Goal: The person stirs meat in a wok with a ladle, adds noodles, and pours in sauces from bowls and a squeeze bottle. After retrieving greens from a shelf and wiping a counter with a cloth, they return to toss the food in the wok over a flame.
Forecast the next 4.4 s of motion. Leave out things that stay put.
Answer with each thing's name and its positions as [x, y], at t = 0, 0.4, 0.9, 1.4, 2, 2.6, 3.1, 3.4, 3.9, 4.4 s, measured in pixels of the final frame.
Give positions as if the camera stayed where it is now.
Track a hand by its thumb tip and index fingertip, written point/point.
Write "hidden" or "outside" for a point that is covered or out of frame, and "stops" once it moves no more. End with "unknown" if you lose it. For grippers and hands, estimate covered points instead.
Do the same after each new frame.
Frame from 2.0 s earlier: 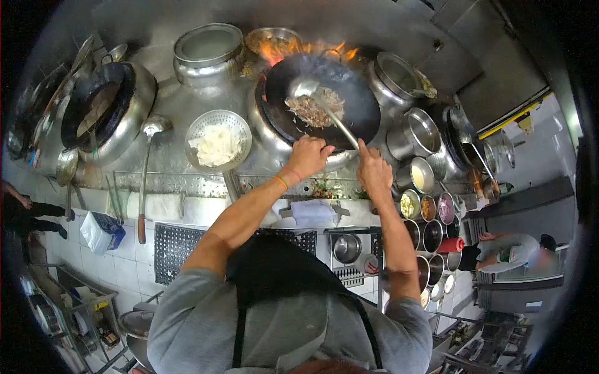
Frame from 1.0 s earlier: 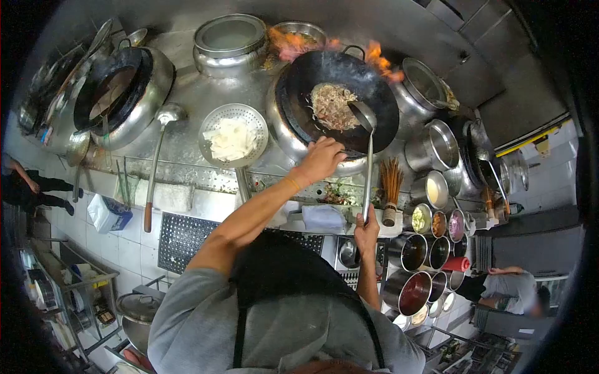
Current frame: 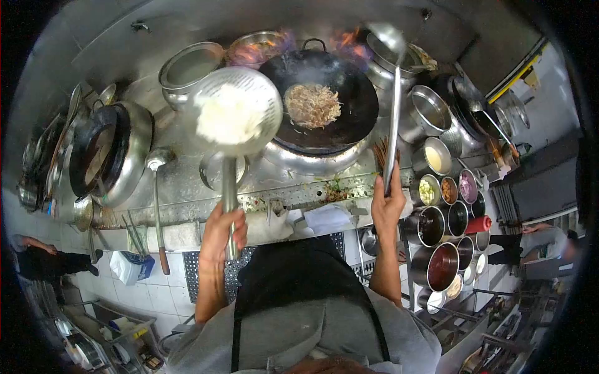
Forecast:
long steel ladle with wooden grip: [395, 108] [351, 108] [358, 115] [355, 116] [361, 98] [355, 131] [439, 216] [457, 260] [440, 274] [435, 268]
perforated steel strainer: [233, 110] [304, 91] [307, 89] [303, 85] [302, 64] [204, 145] [227, 167] stops
white flat noodles: [229, 115] [300, 93] [304, 92] [310, 97] [313, 102] stops
small metal sauce spoon: hidden hidden hidden hidden hidden hidden [428, 224] [428, 224] [417, 230] [428, 228]
left hand: [240, 210]/[239, 204] [293, 147]/[289, 149] [296, 147]/[290, 149] [288, 138]/[284, 141] [267, 125]/[262, 116] [213, 222]/[213, 220] [235, 205]/[232, 203] [423, 204]/[412, 198] [409, 224]/[399, 233] [421, 224]/[408, 226]
right hand: [380, 179]/[396, 160] [369, 169]/[374, 149] [366, 169]/[372, 149] [364, 165]/[369, 147] [364, 159]/[374, 138] [346, 190]/[354, 179] [420, 253]/[420, 239] [434, 295]/[439, 283] [420, 306]/[425, 297] [423, 304]/[419, 296]

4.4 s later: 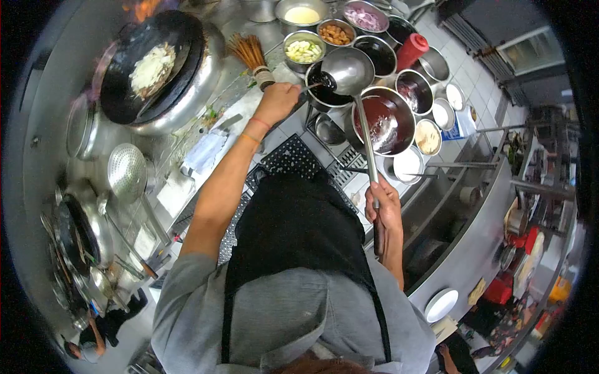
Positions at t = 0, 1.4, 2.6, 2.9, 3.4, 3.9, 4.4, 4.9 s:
long steel ladle with wooden grip: [364, 126] [167, 77] [444, 131] [401, 106] [383, 100] [393, 98] [367, 72] [177, 66]
red squeeze bottle: [411, 51] [411, 51] [423, 31] outside [157, 59] [124, 92] [102, 131] [95, 186]
left hand: [300, 87]/[294, 98] [199, 173]/[201, 171] [432, 38]/[424, 19] outside [153, 50]/[133, 38] [115, 84]/[102, 76] [98, 129]/[84, 125] [94, 184]/[81, 182]
right hand: [372, 182]/[367, 172] [197, 112]/[197, 98] [418, 173]/[424, 165] [388, 151]/[393, 141] [370, 137]/[375, 128] [380, 134]/[380, 127] [377, 131]/[370, 130] [197, 82]/[198, 84]

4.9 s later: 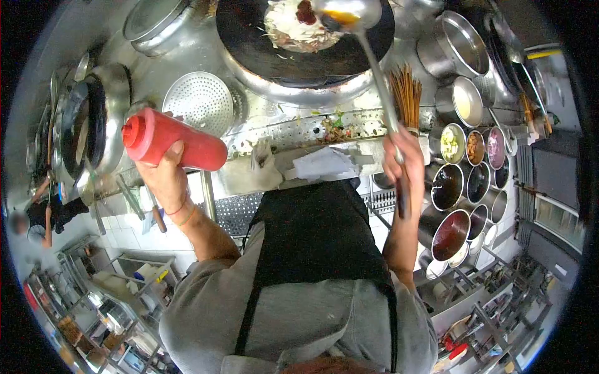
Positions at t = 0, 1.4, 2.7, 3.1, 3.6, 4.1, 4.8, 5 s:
long steel ladle with wooden grip: [379, 79] [351, 58] [493, 215] [508, 202] [423, 58] [366, 28] [348, 54] [356, 52]
red squeeze bottle: [174, 141] [239, 68] [310, 105] [285, 106] [201, 154] [179, 164] [218, 144] [231, 150]
left hand: [177, 142]/[145, 115] [243, 34]/[224, 16] [319, 70]/[284, 33] [288, 85]/[250, 58] [203, 138]/[178, 128] [176, 157]/[150, 146] [219, 135]/[186, 112] [229, 141]/[195, 116]
right hand: [397, 132]/[383, 119] [365, 128]/[367, 103] [480, 221]/[478, 220] [488, 233]/[485, 229] [431, 138]/[425, 112] [378, 106]/[382, 77] [373, 118]/[379, 95] [377, 122]/[385, 100]

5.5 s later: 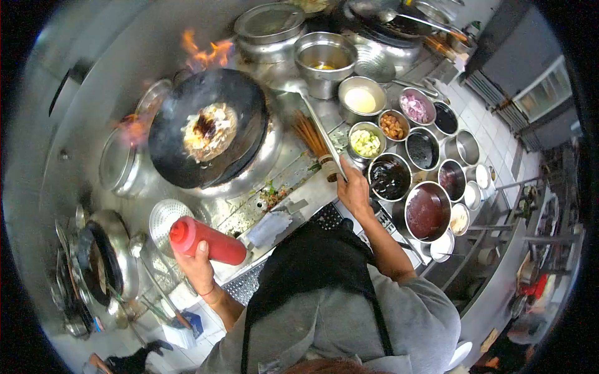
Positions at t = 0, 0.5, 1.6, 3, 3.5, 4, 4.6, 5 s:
long steel ladle with wooden grip: [316, 126] [343, 149] hidden hidden hidden hidden hidden hidden
red squeeze bottle: [208, 242] [303, 184] [453, 141] stops
left hand: [204, 242]/[180, 223] [315, 195]/[298, 150] [459, 160]/[455, 133] [376, 256]/[373, 252] [372, 254]/[373, 257] [372, 270]/[372, 268] [381, 287]/[383, 282] [354, 297]/[353, 293]
right hand: [336, 176]/[339, 157] [354, 198]/[354, 182] [398, 256]/[399, 245] unknown

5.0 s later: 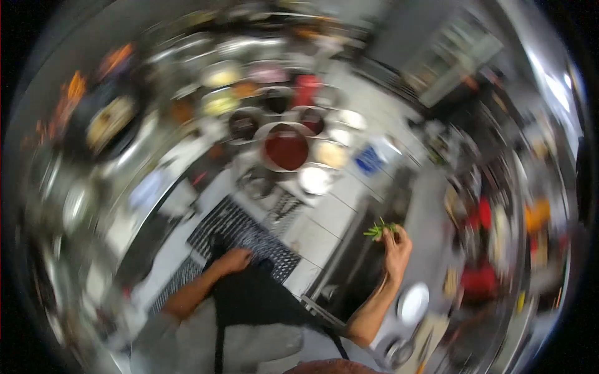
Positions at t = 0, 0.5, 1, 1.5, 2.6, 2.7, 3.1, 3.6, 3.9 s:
black wok: [107, 120] [107, 120] [107, 120] [107, 120] [119, 113] [119, 115] [116, 121] stops
bunch of green scallions: [380, 230] [245, 45] [101, 126] [101, 126] [107, 124] [106, 123] [103, 130] stops
left hand: [249, 260]/[248, 257] [192, 248]/[194, 244] [170, 240]/[173, 243] [109, 149]/[106, 152] [107, 139]/[107, 148] [109, 140]/[109, 149] stops
right hand: [387, 230]/[387, 229] [159, 67]/[166, 57] [153, 107]/[155, 106] [193, 160]/[192, 159] [160, 154]/[160, 153] [159, 154]/[158, 153] [153, 149]/[154, 147] [151, 149]/[151, 149] [151, 144]/[151, 144]

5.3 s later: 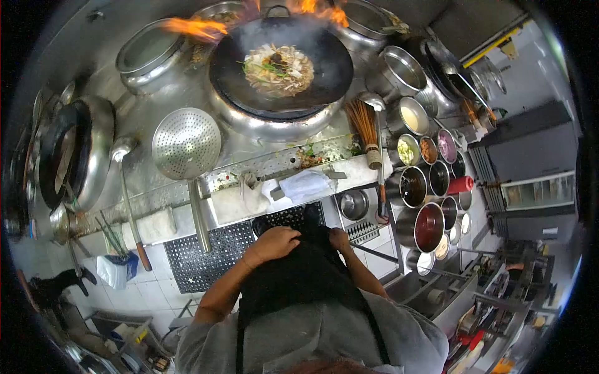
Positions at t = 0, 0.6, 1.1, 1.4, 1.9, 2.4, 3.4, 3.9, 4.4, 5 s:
left hand: [298, 243]/[298, 236] [264, 205]/[260, 203] [245, 244]/[242, 245] [246, 250]/[244, 251] [266, 235]/[265, 236] [239, 239]/[235, 240] [285, 277]/[282, 275] [290, 280]/[287, 276] [304, 237]/[300, 234] [316, 247]/[314, 246]
right hand: [328, 233]/[328, 233] [331, 285]/[330, 287] [316, 312]/[314, 311] [352, 343]/[357, 341] outside outside outside outside [362, 369]/outside outside

